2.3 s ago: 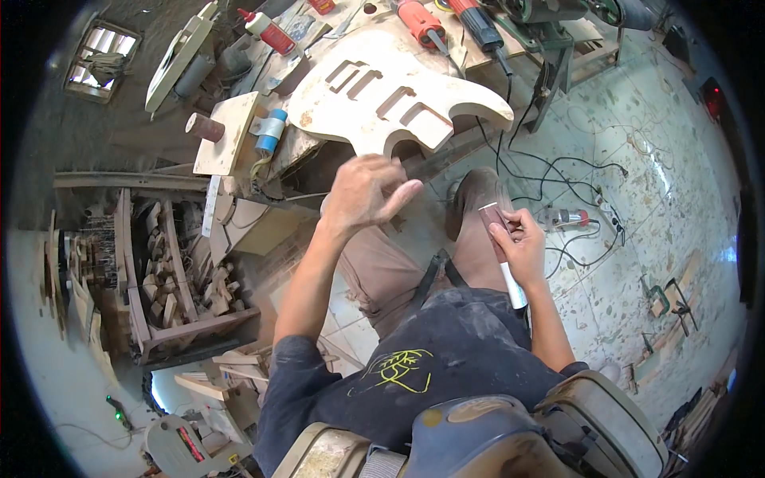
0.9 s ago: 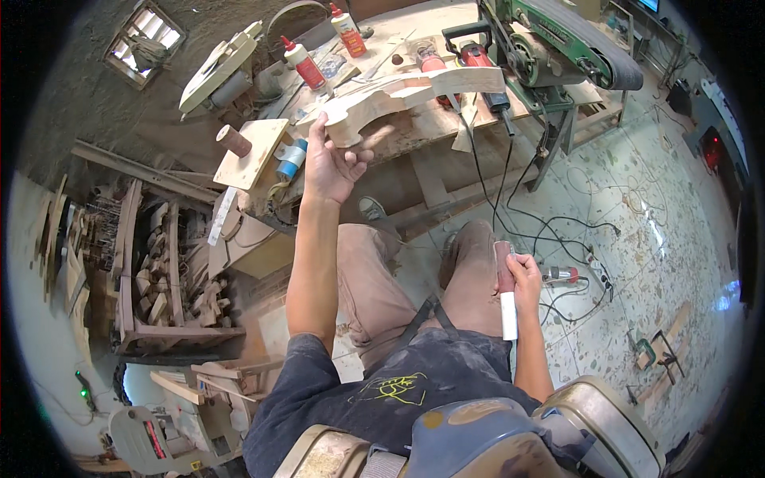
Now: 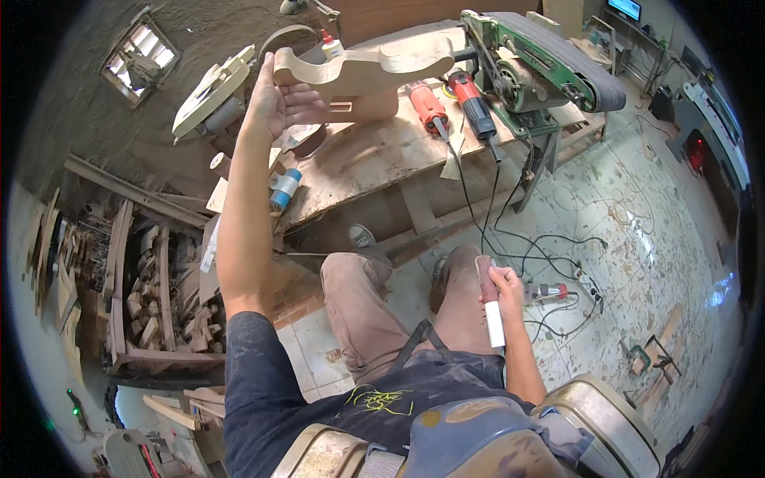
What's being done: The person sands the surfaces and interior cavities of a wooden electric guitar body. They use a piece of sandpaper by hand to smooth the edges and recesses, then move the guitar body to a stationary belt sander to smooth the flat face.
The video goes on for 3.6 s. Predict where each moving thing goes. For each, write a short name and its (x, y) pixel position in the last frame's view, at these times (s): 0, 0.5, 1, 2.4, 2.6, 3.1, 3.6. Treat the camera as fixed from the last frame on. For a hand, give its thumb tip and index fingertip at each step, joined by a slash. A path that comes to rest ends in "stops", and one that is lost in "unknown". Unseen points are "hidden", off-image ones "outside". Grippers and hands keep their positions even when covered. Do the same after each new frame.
wooden electric guitar body: (356, 79) (355, 84) (350, 134) (364, 134) (365, 130) (386, 125) (389, 133)
white tube wrapped in sandpaper: (490, 301) (492, 302) (487, 302) (467, 254) (466, 256) (467, 193) (483, 137)
left hand: (270, 53)/(309, 85) (278, 42)/(304, 83) (288, 140)/(306, 151) (362, 199)/(339, 165) (368, 202)/(357, 169) (381, 204)/(356, 169) (380, 201)/(354, 166)
right hand: (493, 268)/(493, 274) (495, 267)/(495, 275) (490, 268)/(488, 276) (464, 218)/(467, 224) (463, 219)/(466, 225) (479, 153)/(469, 159) (489, 77)/(475, 88)

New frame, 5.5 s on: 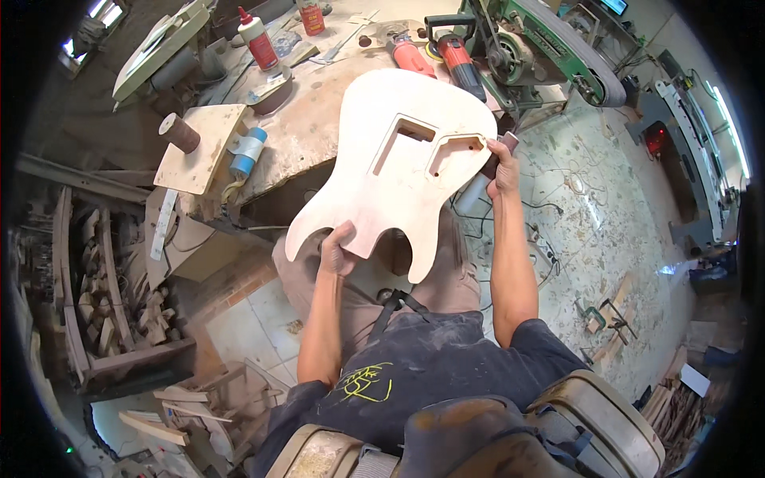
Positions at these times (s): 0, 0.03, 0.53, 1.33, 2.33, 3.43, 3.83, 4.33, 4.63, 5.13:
wooden electric guitar body: (397, 161) (393, 163) (338, 203) (357, 222) (497, 255) (462, 225) (426, 216) (326, 232) (319, 238) (343, 210)
white tube wrapped in sandpaper: (485, 176) (483, 178) (454, 192) (378, 106) (378, 106) (378, 106) (378, 106) (378, 106) (375, 110) (372, 94)
left hand: (347, 220)/(361, 209) (344, 224)/(359, 211) (306, 298)/(319, 273) (303, 300)/(318, 275) (340, 265)/(360, 236) (317, 273)/(332, 241) (307, 282)/(320, 248) (300, 345)/(299, 304) (299, 350)/(300, 311) (298, 318)/(306, 282)
right hand: (489, 140)/(483, 136) (488, 144)/(481, 139) (452, 145)/(441, 150) (421, 122)/(406, 127) (558, 191)/(529, 168) (497, 172)/(480, 151) (460, 161)/(444, 144) (427, 148)/(376, 157) (382, 139)/(388, 123) (409, 111)/(417, 114)

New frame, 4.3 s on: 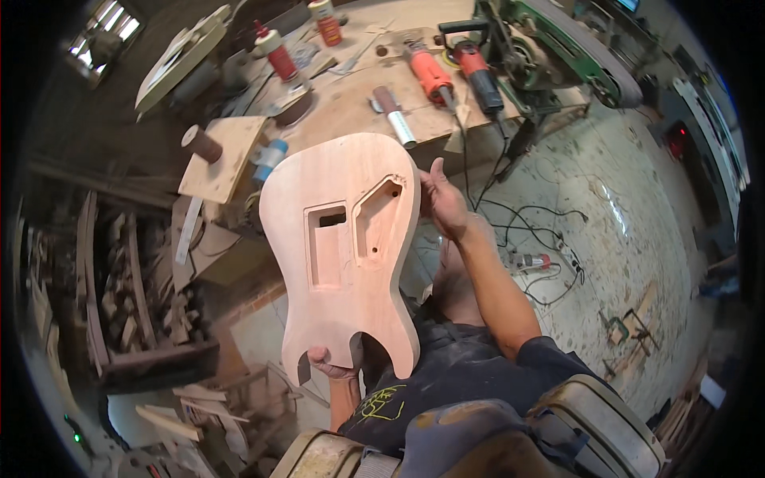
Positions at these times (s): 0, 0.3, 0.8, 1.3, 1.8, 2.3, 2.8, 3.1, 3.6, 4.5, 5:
wooden electric guitar body: (339, 241) (333, 246) (350, 219) (362, 193) (368, 191) (378, 178) (373, 167) (363, 170) (365, 163) (360, 179) (360, 179)
white tube wrapped in sandpaper: (394, 117) (394, 120) (388, 105) (400, 92) (400, 92) (400, 92) (400, 92) (400, 92) (400, 92) hidden hidden
left hand: (318, 348)/(320, 309) (317, 353)/(321, 316) (318, 322)/(327, 289) (324, 284)/(332, 254) (337, 267)/(341, 238) (352, 248)/(352, 221) (358, 235)/(359, 211) (363, 237)/(366, 212) (370, 223)/(371, 198) (394, 277)/(401, 260) (405, 288)/(403, 260)
right hand: (441, 158)/(392, 167) (399, 150)/(405, 133) (427, 120)/(435, 122) (499, 242)/(498, 243) (487, 250)/(490, 255) (487, 252)/(492, 256) (486, 251)/(492, 257) (491, 247)/(497, 255) (489, 245)/(496, 253) (491, 364)/(446, 334) (470, 445)/(372, 445)

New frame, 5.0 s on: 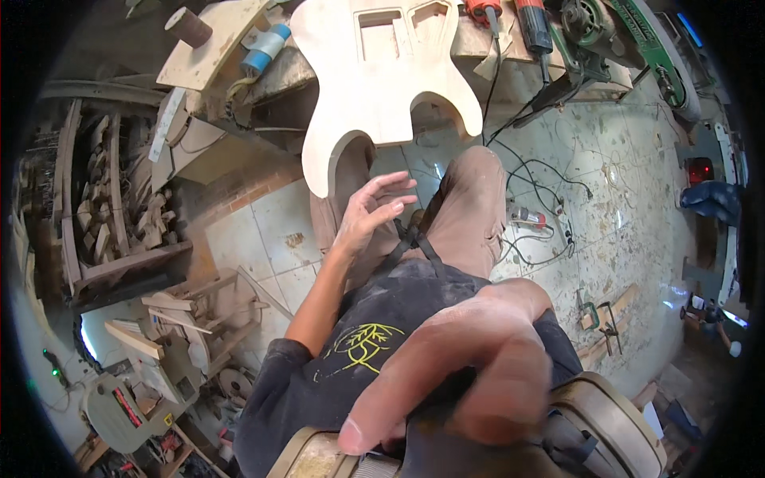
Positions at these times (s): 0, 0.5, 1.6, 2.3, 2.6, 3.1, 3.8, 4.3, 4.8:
wooden electric guitar body: (377, 60) (377, 60) (360, 65) (436, 37) (443, 35) (448, 32) (486, 35) (490, 28) (502, 8)
left hand: (402, 206)/(404, 174) (401, 215)/(405, 182) (294, 145)/(330, 134) (480, 186)/(431, 88) (455, 56)/(423, 21) outside outside outside (516, 11)/outside
right hand: (475, 448)/(344, 431) (442, 401)/(341, 347) (496, 117)/(494, 104) (502, 99)/(482, 85) (502, 101)/(479, 87) (500, 97)/(478, 90) (501, 112)/(477, 102) (501, 102)/(477, 98) (501, 101)/(481, 93)

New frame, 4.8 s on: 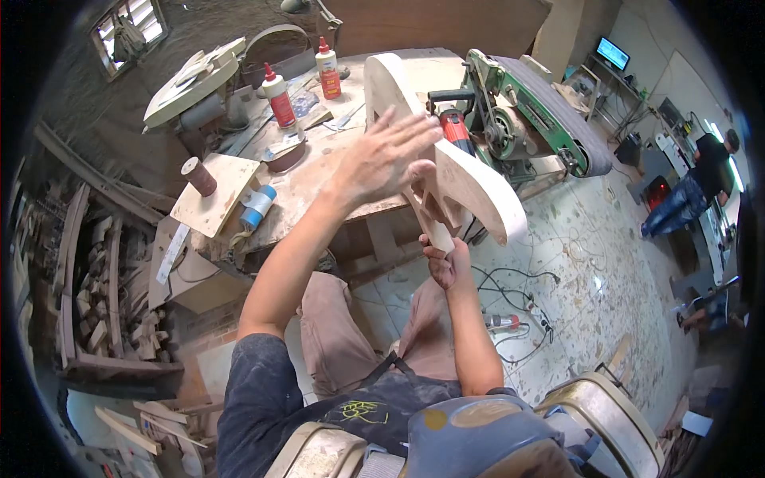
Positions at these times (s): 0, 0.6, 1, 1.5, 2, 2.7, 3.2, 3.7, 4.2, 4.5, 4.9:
wooden electric guitar body: (430, 155) (424, 159) (375, 159) (344, 202) (322, 185) (298, 178) (314, 189) (318, 183) stops
dark plastic stool: hidden hidden hidden hidden hidden hidden hidden (460, 374) (439, 409) (441, 401) (462, 400)
left hand: (433, 165)/(441, 130) (407, 130)/(409, 100) (352, 134)/(362, 124) (329, 219)/(324, 200) (295, 185)/(289, 164) (279, 173)/(256, 169) (286, 197)/(275, 177) (309, 207)/(301, 210) (296, 212)/(297, 221) (294, 209)/(296, 218) (294, 203)/(296, 213)
right hand: (444, 233)/(427, 231) (442, 228)/(423, 226) (432, 226)/(414, 225) (415, 240)/(401, 237) (485, 334)/(473, 332) (474, 377)/(467, 376) (465, 345)/(462, 349) (494, 372)/(489, 377) (445, 439)/(442, 443) (443, 424)/(438, 427) (485, 430)/(476, 433)

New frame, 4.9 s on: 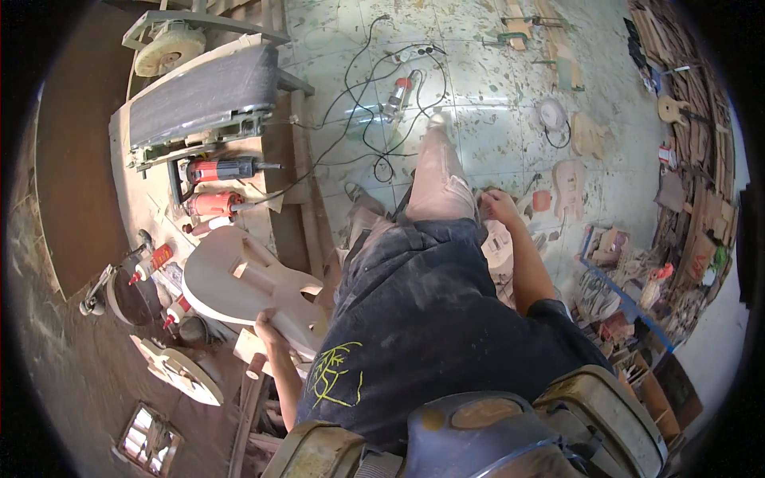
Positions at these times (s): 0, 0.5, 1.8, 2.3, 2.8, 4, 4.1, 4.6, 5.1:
wooden electric guitar body: (253, 284) (344, 302) (415, 212) (407, 213) (405, 230) (190, 97) (196, 97) (190, 119) (188, 160)
dark plastic stool: (440, 215) (422, 221) stops
left hand: (269, 309)/(274, 304) (352, 318)/(350, 311) (436, 228)/(425, 234) (422, 218)/(412, 225) (424, 234)/(410, 242) (233, 154)/(172, 142) (241, 157)/(175, 170) (236, 163)/(190, 188) (250, 201)/(209, 232)
right hand: (481, 194)/(480, 198) (544, 96)/(542, 100) (534, 87)/(536, 91) (522, 49)/(524, 53) (439, 1)/(435, 6) (162, 30)/(168, 46) (166, 33)/(171, 49) (151, 67)/(150, 79) (141, 140)/(137, 127)

